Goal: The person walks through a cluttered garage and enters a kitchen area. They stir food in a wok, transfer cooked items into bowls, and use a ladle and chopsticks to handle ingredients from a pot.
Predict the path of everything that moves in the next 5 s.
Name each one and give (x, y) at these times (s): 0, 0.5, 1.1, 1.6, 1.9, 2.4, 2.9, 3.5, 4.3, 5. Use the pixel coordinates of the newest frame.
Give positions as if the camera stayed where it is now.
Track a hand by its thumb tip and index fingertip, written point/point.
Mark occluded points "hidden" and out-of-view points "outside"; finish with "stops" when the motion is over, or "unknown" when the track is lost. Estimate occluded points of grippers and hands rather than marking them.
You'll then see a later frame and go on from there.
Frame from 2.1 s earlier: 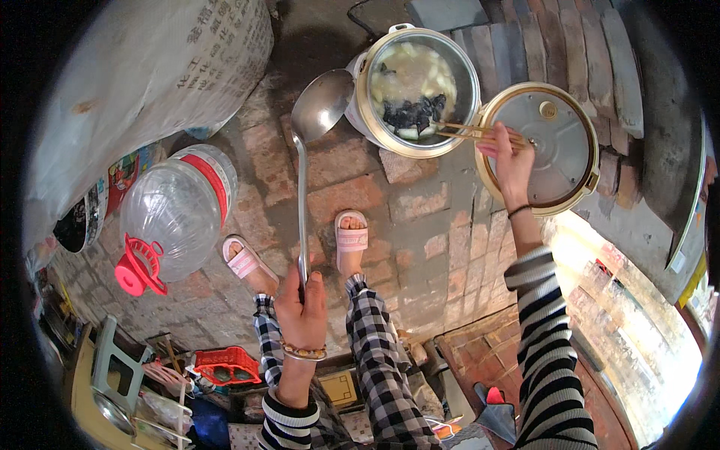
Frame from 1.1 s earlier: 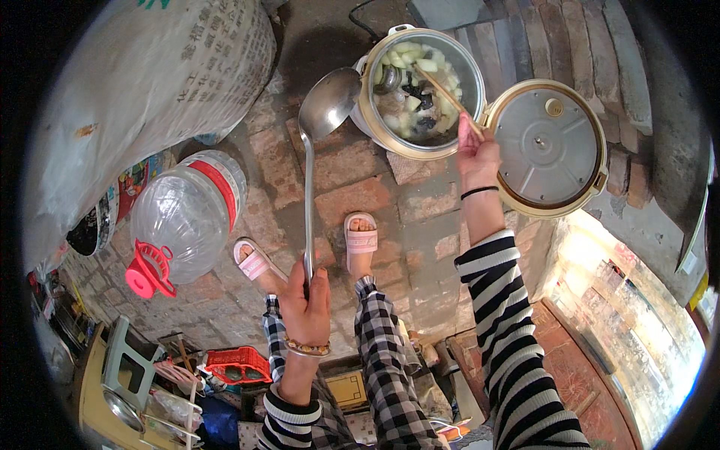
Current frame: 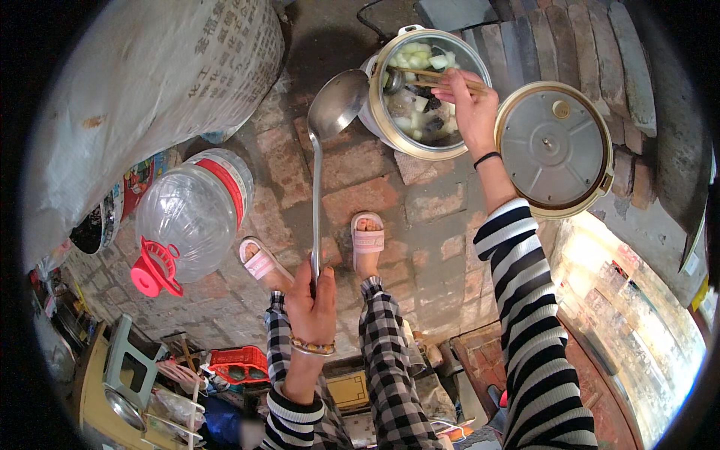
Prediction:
steel ladle: (317, 152) (324, 131) (390, 92) (401, 92) (393, 87) (394, 90) (394, 97) (433, 108) hidden hidden
pair of wooden chopsticks: (436, 80) (411, 91) (452, 117) (461, 129) (457, 139) (467, 129) (446, 107) (500, 116) hidden hidden
small round steel cap: (393, 81) (393, 81) (393, 81) (393, 81) (420, 112) (430, 109) (428, 87) (471, 88) hidden hidden
left hand: (326, 270)/(323, 253) (329, 254)/(327, 236) (347, 171)/(335, 160) (359, 142)/(347, 138) (347, 130)/(334, 129) (350, 131)/(337, 139) (359, 145)/(345, 151) (411, 186)/(398, 188) unknown
right hand: (452, 76)/(445, 77) (420, 87)/(418, 84) (477, 115)/(467, 113) (484, 134)/(473, 132) (467, 145)/(463, 139) (480, 129)/(474, 127) (453, 130)/(456, 127) (505, 133)/(510, 131) unknown

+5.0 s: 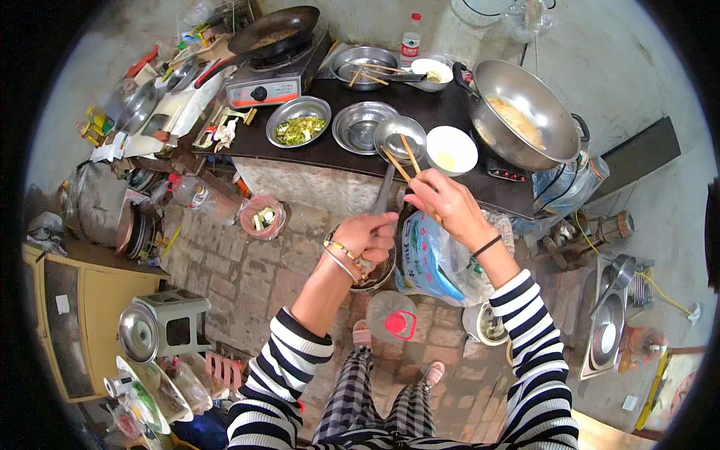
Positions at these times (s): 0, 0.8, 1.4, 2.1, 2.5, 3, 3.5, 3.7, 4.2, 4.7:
steel ladle: (390, 171) (429, 154) (416, 146) (493, 318) (475, 313) (468, 313) (467, 313) (466, 312) (466, 309) (474, 310)
pair of wooden chopsticks: (408, 169) (455, 170) (492, 182) (517, 348) (506, 333) (501, 326) (506, 326) (497, 322) (498, 324) (498, 337)
small round steel cap: (399, 144) (444, 147) (447, 157) stops
left hand: (387, 215)/(395, 217) (408, 203)/(404, 206) (396, 214)/(391, 209) (479, 355)/(478, 351) (463, 349)/(463, 344) (456, 348)/(456, 343) (455, 348)/(455, 343) (455, 347)/(455, 343) (454, 345)/(453, 341) (461, 342)/(460, 337)
right hand: (415, 199)/(418, 190) (456, 191)/(461, 181) (507, 195)/(504, 190) (525, 355)/(523, 353) (509, 336)/(507, 335) (509, 329)/(506, 327) (518, 329)/(513, 329) (505, 321)/(502, 323) (511, 329)/(506, 329) (506, 351)/(503, 347)

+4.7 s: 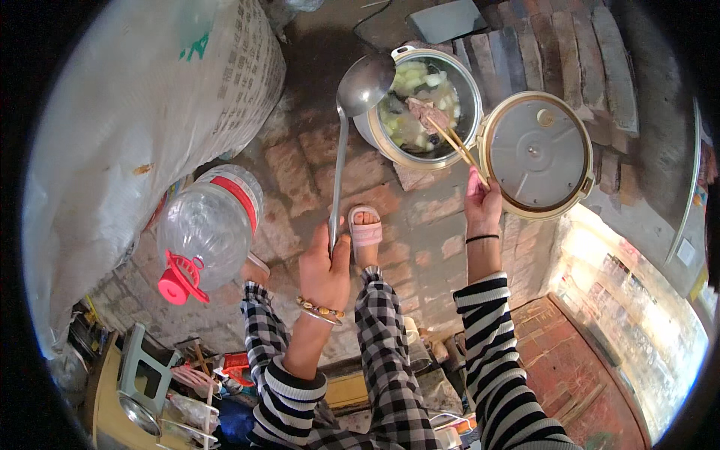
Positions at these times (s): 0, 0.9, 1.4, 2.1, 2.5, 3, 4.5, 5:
steel ladle: (343, 126) (460, 163) hidden hidden hidden hidden (295, 263) (292, 261)
pair of wooden chopsticks: (459, 147) (506, 173) (627, 236) hidden hidden hidden (438, 159) (431, 152)
piece of boiled meat: (428, 115) (477, 119) hidden hidden hidden hidden hidden hidden
left hand: (343, 238)/(337, 222) (438, 271)/(450, 259) outside unknown
right hand: (489, 177)/(480, 169) (544, 207)/(531, 198) (651, 305)/(645, 298) unknown

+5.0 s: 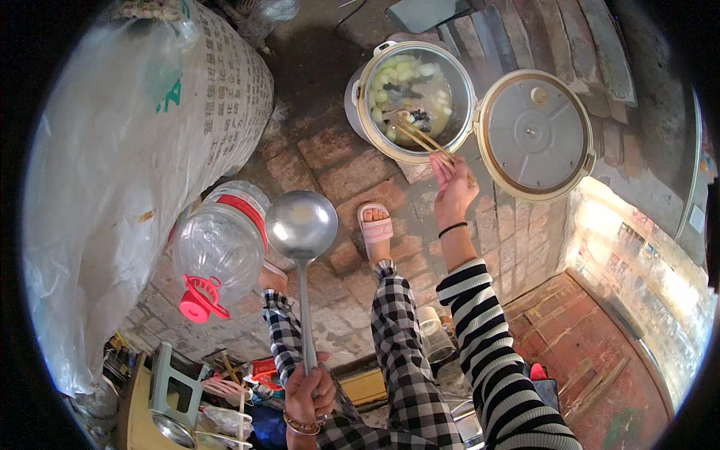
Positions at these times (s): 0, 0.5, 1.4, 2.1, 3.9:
steel ladle: (303, 270) (307, 264) (320, 255) (317, 250) (417, 197)
pair of wooden chopsticks: (428, 144) (464, 152) (431, 134) (422, 137) (421, 92)
piece of boiled meat: hidden hidden hidden (384, 107) (402, 100)
left hand: (314, 370)/(323, 355) (319, 366)/(327, 349) (326, 355)/(336, 339) (325, 351)/(334, 334) (457, 281)/(455, 266)
right hand: (461, 157)/(450, 157) (488, 153)/(478, 153) (457, 131)/(446, 132) (459, 149)/(444, 145) (429, 58)/(430, 75)

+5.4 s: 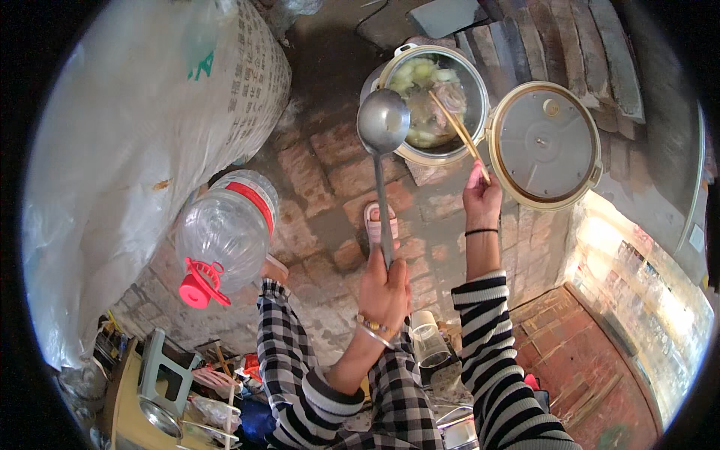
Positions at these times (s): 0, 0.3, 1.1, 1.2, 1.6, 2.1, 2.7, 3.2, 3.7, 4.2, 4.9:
steel ladle: (378, 163) (415, 146) (339, 195) (328, 202) (324, 193) (324, 190) (317, 207) (303, 250) (280, 310) (207, 412) hidden
pair of wooden chopsticks: (460, 132) (468, 142) (447, 139) (445, 139) (435, 138) (485, 103) (630, 270) (571, 217) (489, 165) (286, 283) hidden
piece of boiled meat: (449, 101) (421, 103) (350, 151) (338, 158) (336, 148) (334, 144) (325, 156) (301, 203) (249, 280) (156, 407) hidden
hinged rice cooker lid: (543, 144) (543, 144) (543, 144) (543, 144) (543, 144) (543, 144) (543, 144) (513, 129) (428, 102) (419, 137) (419, 137)
left hand: (401, 261)/(401, 247) (426, 232)/(430, 219) (341, 297)/(348, 279) (334, 301)/(342, 282) (330, 296)/(338, 277) (331, 292)/(339, 273) (324, 317)/(332, 297) (324, 351)/(330, 333) (316, 400)/(320, 383) outside unknown
right hand: (490, 171)/(481, 162) (515, 171)/(498, 164) (437, 81)/(437, 76) (428, 95)/(427, 91) (447, 140)/(447, 135) (529, 105)/(514, 107) (653, 277)/(647, 265) (545, 178)/(540, 153) (415, 151)/(407, 124) (414, 266)/(425, 253) unknown

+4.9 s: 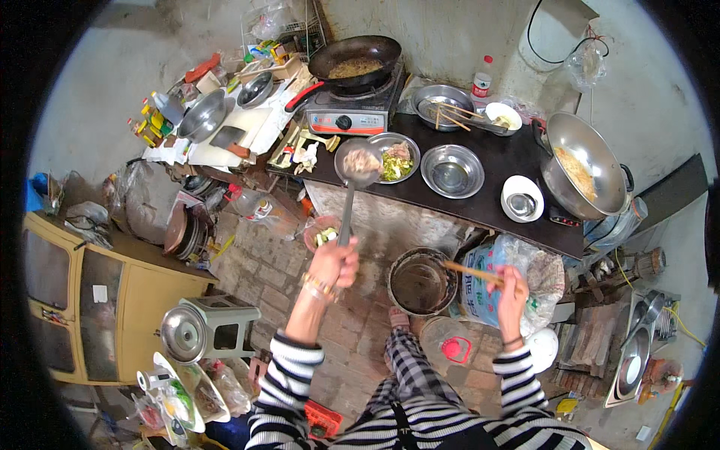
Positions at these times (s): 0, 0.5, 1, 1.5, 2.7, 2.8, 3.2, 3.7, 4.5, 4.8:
steel ladle: (350, 193) (351, 144) (394, 101) (429, 127) (449, 94) (454, 102) (471, 130) (465, 159) (461, 178) (456, 161)
pair of wooden chopsticks: (478, 273) (457, 187) (393, 179) (434, 164) (451, 138) (454, 140) (467, 175) (466, 232) (474, 265) (477, 250)
piece of boiled meat: (361, 162) (374, 149) stops
black wok with red handle: (354, 62) (354, 62) (354, 62) (354, 62) (398, 74) (403, 79) (422, 98) (443, 111) (458, 113) (458, 110)
brown stir-fried food: (354, 69) (354, 69) (354, 69) (354, 69) (390, 77) (399, 85) (426, 121) (438, 146) (443, 166) (443, 166)
left hand: (353, 247)/(359, 241) (341, 198)/(334, 192) (387, 155)/(394, 158) (299, 107)/(320, 114) (333, 141)/(328, 138) (337, 147)/(332, 144) (351, 171)/(346, 165) (364, 186)/(358, 182) (366, 184)/(362, 176) (369, 184)/(364, 177)
right hand: (510, 269)/(497, 272) (492, 178)/(479, 187) (384, 150)/(387, 164) (420, 164)/(416, 174) (440, 132)/(443, 141) (444, 136)/(449, 145) (459, 173)/(465, 179) (452, 204)/(457, 211) (449, 231)/(460, 231) (447, 212)/(456, 217)

